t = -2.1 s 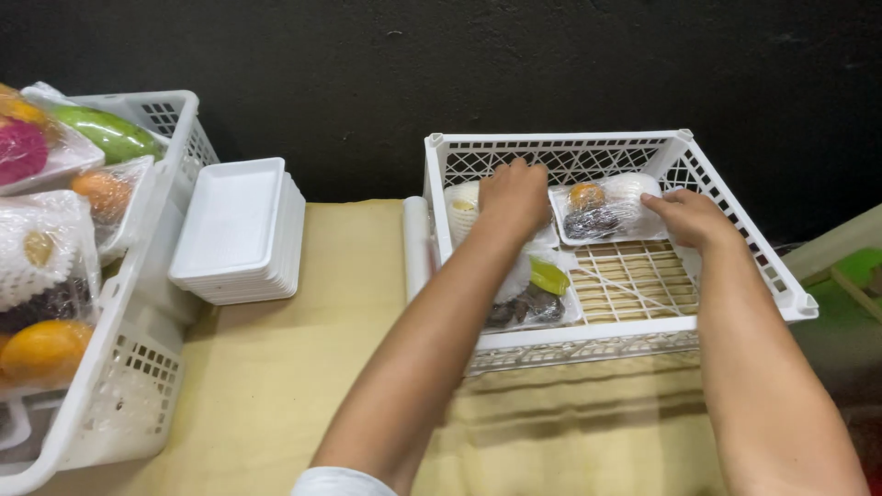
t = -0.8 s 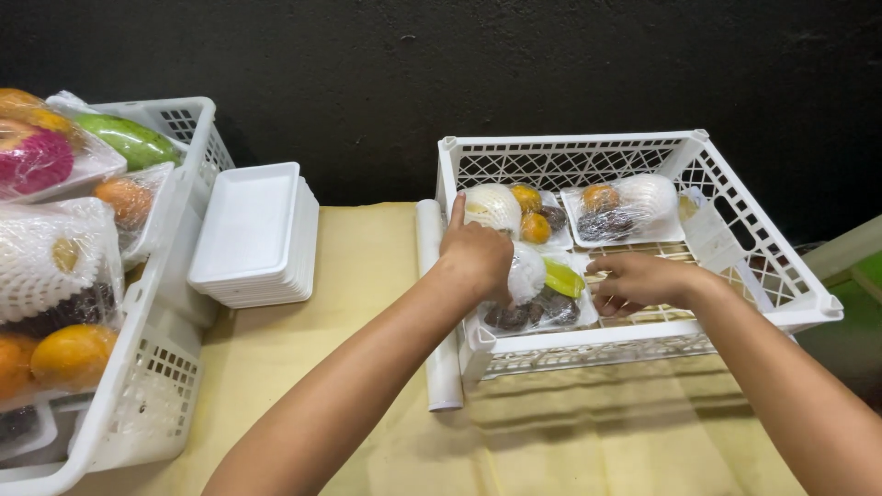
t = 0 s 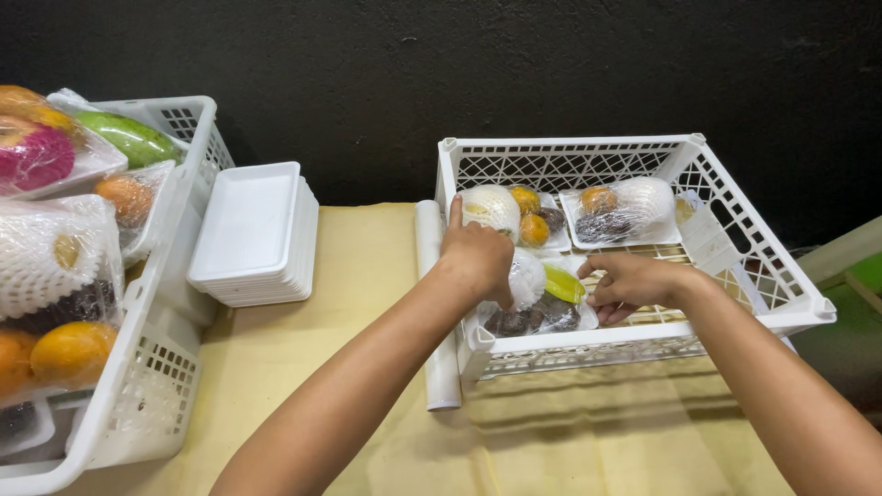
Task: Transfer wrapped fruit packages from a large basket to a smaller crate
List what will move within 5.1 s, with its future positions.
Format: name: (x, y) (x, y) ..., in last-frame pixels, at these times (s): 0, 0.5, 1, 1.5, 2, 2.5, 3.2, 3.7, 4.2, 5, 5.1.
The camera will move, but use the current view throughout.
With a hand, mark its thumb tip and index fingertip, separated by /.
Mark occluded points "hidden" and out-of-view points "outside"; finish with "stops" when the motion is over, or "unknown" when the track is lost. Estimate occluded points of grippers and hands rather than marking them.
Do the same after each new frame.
wrapped tray with white-netted pear and two oranges: (50, 296) (50, 296) (50, 296) (50, 296) (50, 296) (50, 296) (50, 296) (48, 297) (44, 294) (16, 298) (7, 298)
wrapped tray with white-netted fruit and green starfruit: (535, 298) (533, 300) (517, 294) stops
left hand: (508, 310)/(492, 268) (514, 288)/(501, 240) (369, 387)/(365, 316) (31, 447)/(26, 383) outside outside outside/(0, 404) outside outside outside outside
right hand: (590, 303)/(577, 284) (598, 283)/(590, 268) (595, 222)/(593, 219) (444, 280)/(440, 248) (265, 355)/(267, 321) (148, 287)/(167, 263) (26, 246)/(55, 198) outside/(34, 208) (0, 233)/(43, 214) outside/(24, 211) outside/(19, 210)

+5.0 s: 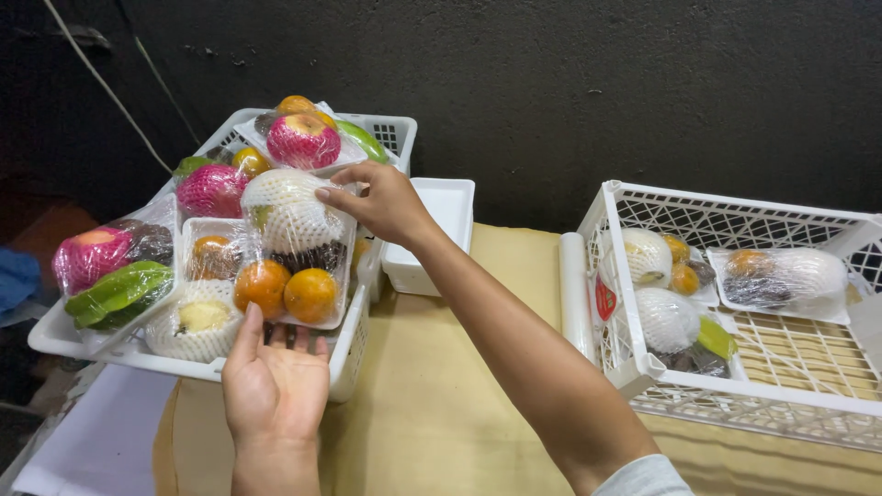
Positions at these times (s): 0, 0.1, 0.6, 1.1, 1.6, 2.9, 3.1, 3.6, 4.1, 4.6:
wrapped tray with white-netted pear and two oranges: (294, 248) (290, 247) (293, 253) (326, 251) (473, 286) (549, 359) (551, 360) (572, 363) (580, 366) (575, 356)
left hand: (254, 309)/(258, 296) (250, 310)/(256, 299) (258, 315)/(256, 295) (277, 313)/(260, 288) (418, 300)/(397, 280) (464, 311)/(489, 311) (462, 311)/(499, 311) (489, 314)/(515, 322) (490, 343)/(478, 316) (516, 367)/(511, 320)
right hand: (318, 195)/(330, 186) (319, 194)/(329, 185) (327, 202)/(341, 197) (392, 218)/(402, 206) (550, 295)/(559, 293) (646, 359)/(585, 318) (650, 358)/(588, 318) (683, 359)/(619, 313) (700, 362)/(638, 316) (687, 372)/(638, 332)

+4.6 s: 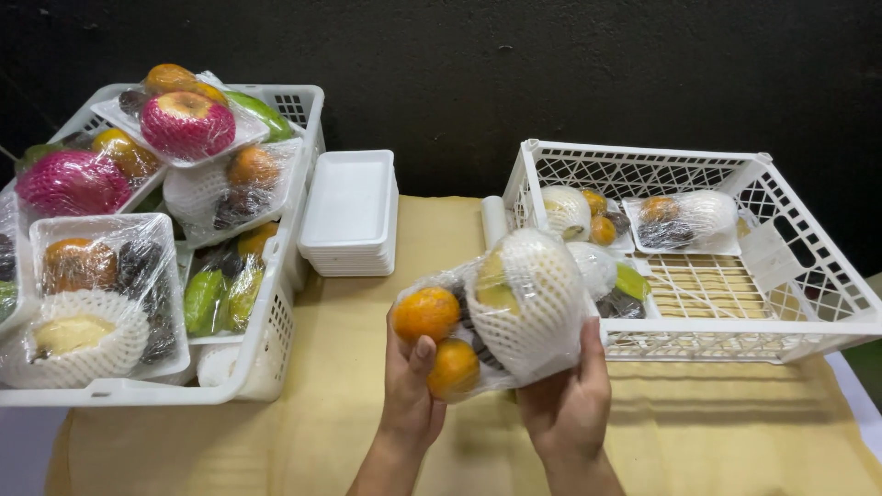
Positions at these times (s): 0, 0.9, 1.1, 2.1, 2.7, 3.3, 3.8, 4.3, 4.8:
wrapped tray with white-netted pear and two oranges: (493, 320) (518, 316) (525, 294) (616, 239) (743, 235) (752, 251) (747, 265) (752, 281) (750, 288)
left hand: (426, 340)/(426, 292) (449, 316)/(468, 279) (455, 293)/(469, 261) (544, 198)/(543, 194) (712, 185)/(677, 203) (729, 209)/(673, 226) (710, 230)/(702, 255) (747, 254)/(690, 258) (773, 276)/(711, 271)
right hand: (593, 320)/(550, 287) (588, 240)/(577, 243) (590, 240)/(585, 234) (729, 211)/(660, 196) (846, 195)/(767, 198) (815, 213)/(780, 225) (806, 224)/(780, 240) (800, 235)/(810, 258) (794, 243)/(809, 263)

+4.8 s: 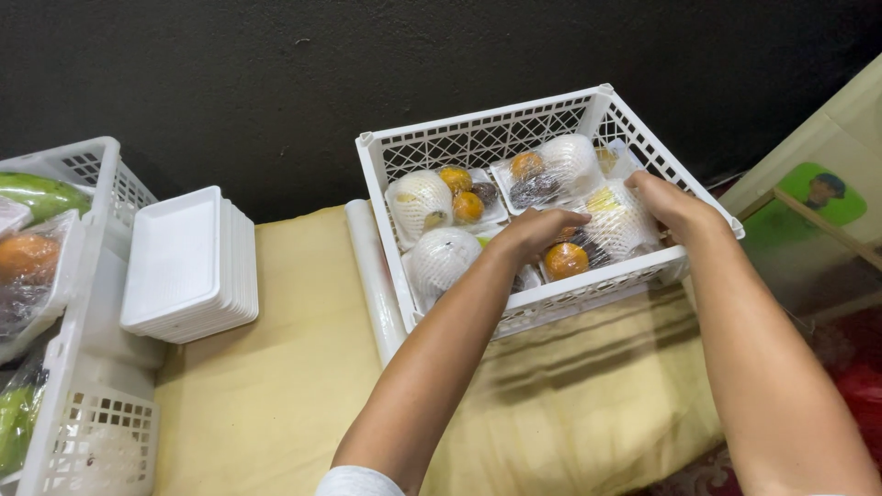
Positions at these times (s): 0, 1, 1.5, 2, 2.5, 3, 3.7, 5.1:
left hand: (602, 222)/(563, 225) (602, 220)/(552, 223) (551, 244)/(542, 238) (541, 204)/(547, 185) (282, 285)/(290, 257) (10, 479)/(23, 431) outside outside
right hand: (614, 182)/(644, 194) (597, 179)/(630, 191) (624, 190)/(636, 192) (648, 187)/(644, 183) (631, 177)/(640, 183) (547, 174)/(549, 170) (154, 306)/(163, 282) outside/(19, 240)

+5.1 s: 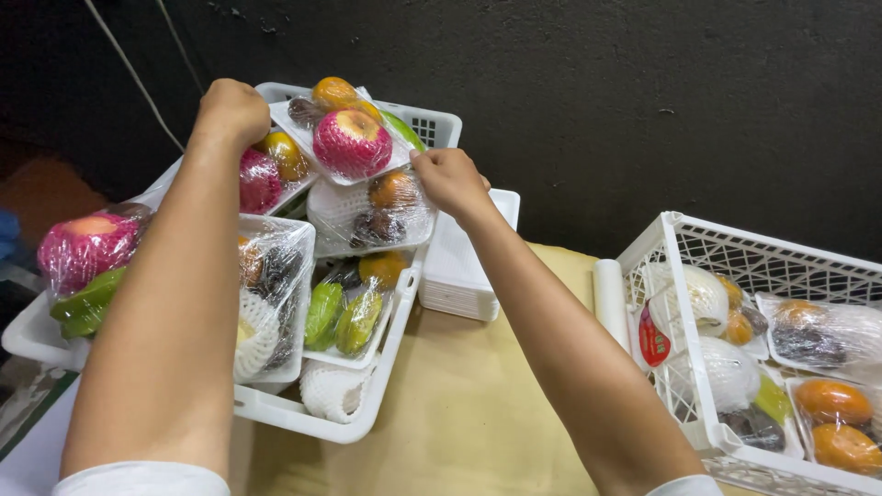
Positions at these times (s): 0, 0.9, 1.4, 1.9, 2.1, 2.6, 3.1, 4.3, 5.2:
wrapped tray with pink-netted apple, oranges and dark fruit: (345, 132) (344, 132) (375, 108) (551, 165) (600, 201) (655, 273) (600, 343) (539, 408) (541, 405)
left hand: (245, 110)/(266, 109) (268, 120)/(279, 100) (291, 77)/(304, 72) (480, 126)/(476, 127) (538, 158)/(527, 169) (621, 206)/(621, 230) (549, 298)/(576, 291) (486, 373)/(517, 364) (492, 379)/(516, 367)
right hand: (414, 150)/(419, 182) (410, 145)/(408, 168) (452, 126)/(434, 134) (654, 178)/(633, 180) (721, 211)/(687, 203) (810, 265)/(772, 280) (730, 328)/(710, 341) (614, 398)/(609, 391) (629, 388)/(590, 390)

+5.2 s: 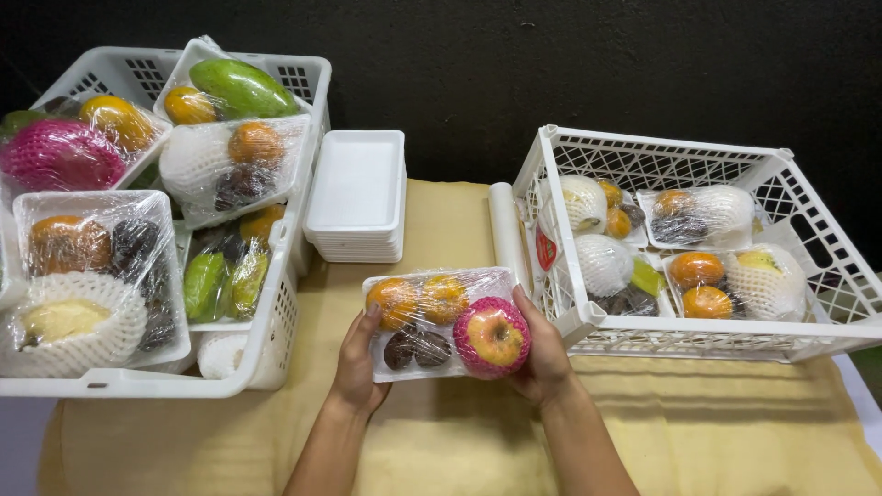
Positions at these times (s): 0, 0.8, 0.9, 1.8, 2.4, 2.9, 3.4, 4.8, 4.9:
wrapped tray with pink-netted apple, oranges and dark fruit: (444, 324) (458, 341) (456, 342) (428, 320) (426, 320) (429, 317) (536, 284) (708, 183) (708, 185)
left hand: (379, 304)/(407, 291) (408, 290)/(421, 296) (406, 284)/(420, 294) (359, 315)/(388, 286) (353, 314)/(386, 286) (355, 310)/(393, 281) (440, 236)/(494, 220) (721, 168)/(658, 159) (723, 173)/(661, 166)
right hand: (512, 289)/(481, 299) (521, 291)/(486, 317) (520, 295)/(484, 318) (518, 309)/(507, 310) (515, 307)/(506, 313) (525, 310)/(495, 287) (644, 267)/(593, 238) (767, 158)/(751, 170) (764, 159)/(751, 171)

